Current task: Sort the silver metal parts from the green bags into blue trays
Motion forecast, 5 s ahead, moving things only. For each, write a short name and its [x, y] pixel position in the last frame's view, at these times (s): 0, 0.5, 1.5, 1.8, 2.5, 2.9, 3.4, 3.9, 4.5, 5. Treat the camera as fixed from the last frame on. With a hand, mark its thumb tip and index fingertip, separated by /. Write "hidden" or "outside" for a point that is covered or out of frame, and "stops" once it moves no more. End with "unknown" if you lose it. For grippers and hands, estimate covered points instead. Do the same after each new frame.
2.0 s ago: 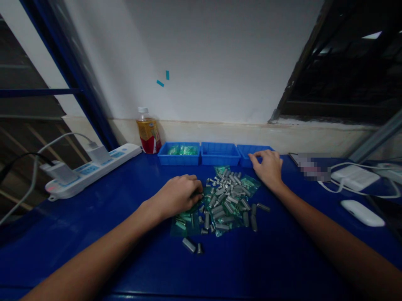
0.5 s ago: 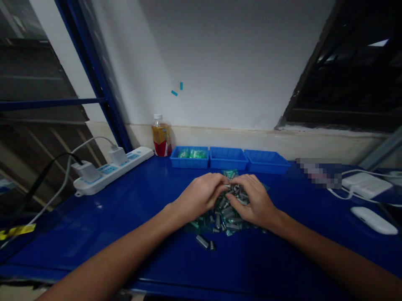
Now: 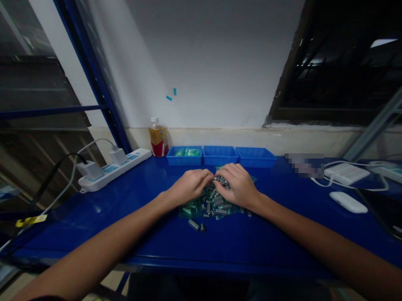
small green plastic bag: hidden hidden [193, 192] [195, 182] [214, 171] [208, 178] [214, 169] [204, 174] [182, 151] hidden
small green plastic bag: [190, 210] [190, 210] [190, 210] [190, 210] [190, 210] [190, 210] [190, 210] [190, 210] [190, 210] [194, 196]
left hand: [212, 178]/[213, 182] [212, 177]/[213, 177] [201, 188]/[201, 179] [199, 176]/[201, 173] [210, 172]/[215, 170] [209, 175]/[211, 176] [213, 176]/[210, 173] [207, 168]/[203, 173] [182, 149]/[179, 147] [195, 154]/[194, 157]
right hand: [216, 181]/[217, 180] [215, 179]/[216, 183] [247, 153]/[250, 156] [234, 156]/[237, 158] [216, 168]/[211, 172] [207, 179]/[209, 175] [211, 174]/[217, 160] [216, 180]/[208, 185] [211, 181]/[205, 179] [196, 200]/[188, 184]

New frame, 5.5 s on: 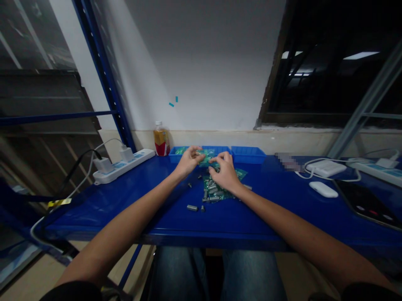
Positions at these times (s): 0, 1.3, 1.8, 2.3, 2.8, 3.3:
small green plastic bag: [206, 158] [181, 150] hidden hidden hidden hidden
small silver screw: hidden [197, 183] [197, 183] [195, 177] [195, 177] [203, 171]
left hand: [205, 156]/[205, 153] [182, 144]/[178, 144] [191, 156]/[189, 153] [196, 180]/[196, 178] [194, 180]/[196, 177] [205, 172]/[202, 175]
right hand: [212, 167]/[209, 164] [212, 168]/[209, 166] [204, 176]/[203, 176] [205, 176]/[203, 175] [203, 179]/[201, 177] [205, 175]/[202, 170]

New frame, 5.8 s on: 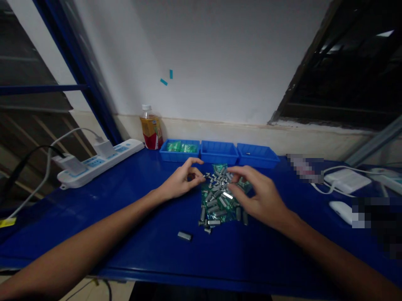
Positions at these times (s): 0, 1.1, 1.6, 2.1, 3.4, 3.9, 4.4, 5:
small green plastic bag: [244, 184] [244, 184] [244, 184] [244, 184] [244, 184] [243, 184] [248, 171] [185, 128]
small silver screw: hidden hidden hidden [212, 190] [254, 153] hidden hidden hidden
left hand: [205, 179]/[204, 165] [211, 188]/[211, 190] [197, 181]/[199, 180] [213, 189]/[208, 190] unknown

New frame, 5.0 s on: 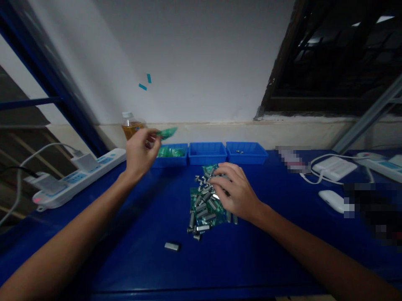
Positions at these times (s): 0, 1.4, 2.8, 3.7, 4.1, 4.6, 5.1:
small green plastic bag: [166, 133] [161, 152] stops
small silver screw: hidden hidden [199, 180] [202, 190] [203, 190] [235, 153] hidden
left hand: [162, 141]/[162, 137] [193, 197]/[196, 196] [198, 185]/[193, 181] [200, 193]/[203, 190] [199, 192]/[201, 195] [198, 194]/[203, 191] [202, 197]/[204, 197]
right hand: [218, 185]/[210, 184] [200, 216]/[202, 206] [208, 192]/[203, 183] [206, 192]/[205, 193] [208, 190]/[205, 192] [232, 156]/[236, 151] [217, 174]/[219, 174]

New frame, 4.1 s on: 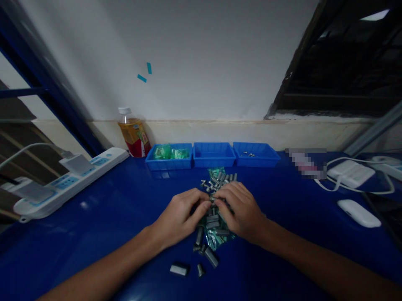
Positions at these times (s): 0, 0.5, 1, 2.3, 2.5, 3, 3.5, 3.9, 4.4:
small silver screw: [212, 200] [245, 155] hidden hidden hidden hidden hidden hidden hidden
small silver metal part: hidden hidden hidden [211, 192] [215, 182] [227, 175] [232, 151] [230, 152] hidden
left hand: [208, 203]/[210, 206] [206, 204]/[211, 199] [211, 208]/[212, 206] [206, 196]/[202, 204] [212, 212]/[216, 198] [208, 212]/[222, 203] [212, 204]/[212, 199] [208, 199]/[208, 198] [208, 198]/[211, 199]
right hand: [218, 201]/[215, 202] [241, 159]/[245, 153] [226, 179]/[227, 179] [213, 198]/[212, 195] [219, 185]/[220, 184] [229, 178]/[225, 176] [230, 153]/[230, 152] [227, 153]/[228, 156] [220, 208]/[218, 201]

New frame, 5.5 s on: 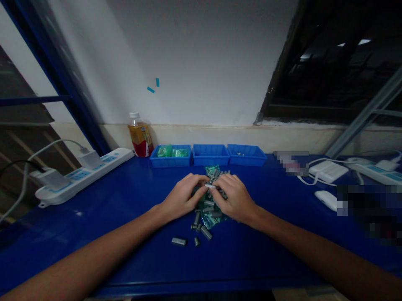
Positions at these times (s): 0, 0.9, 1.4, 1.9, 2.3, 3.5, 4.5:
silver hex standoff: [210, 186] [209, 186] [204, 183] [206, 187] [205, 186] [208, 186] [216, 155]
black smartphone: [371, 210] [371, 210] [371, 210] [358, 191] [345, 174] hidden [350, 199]
right hand: [212, 189]/[214, 192] [212, 188]/[215, 194] [313, 161]/[330, 157] unknown

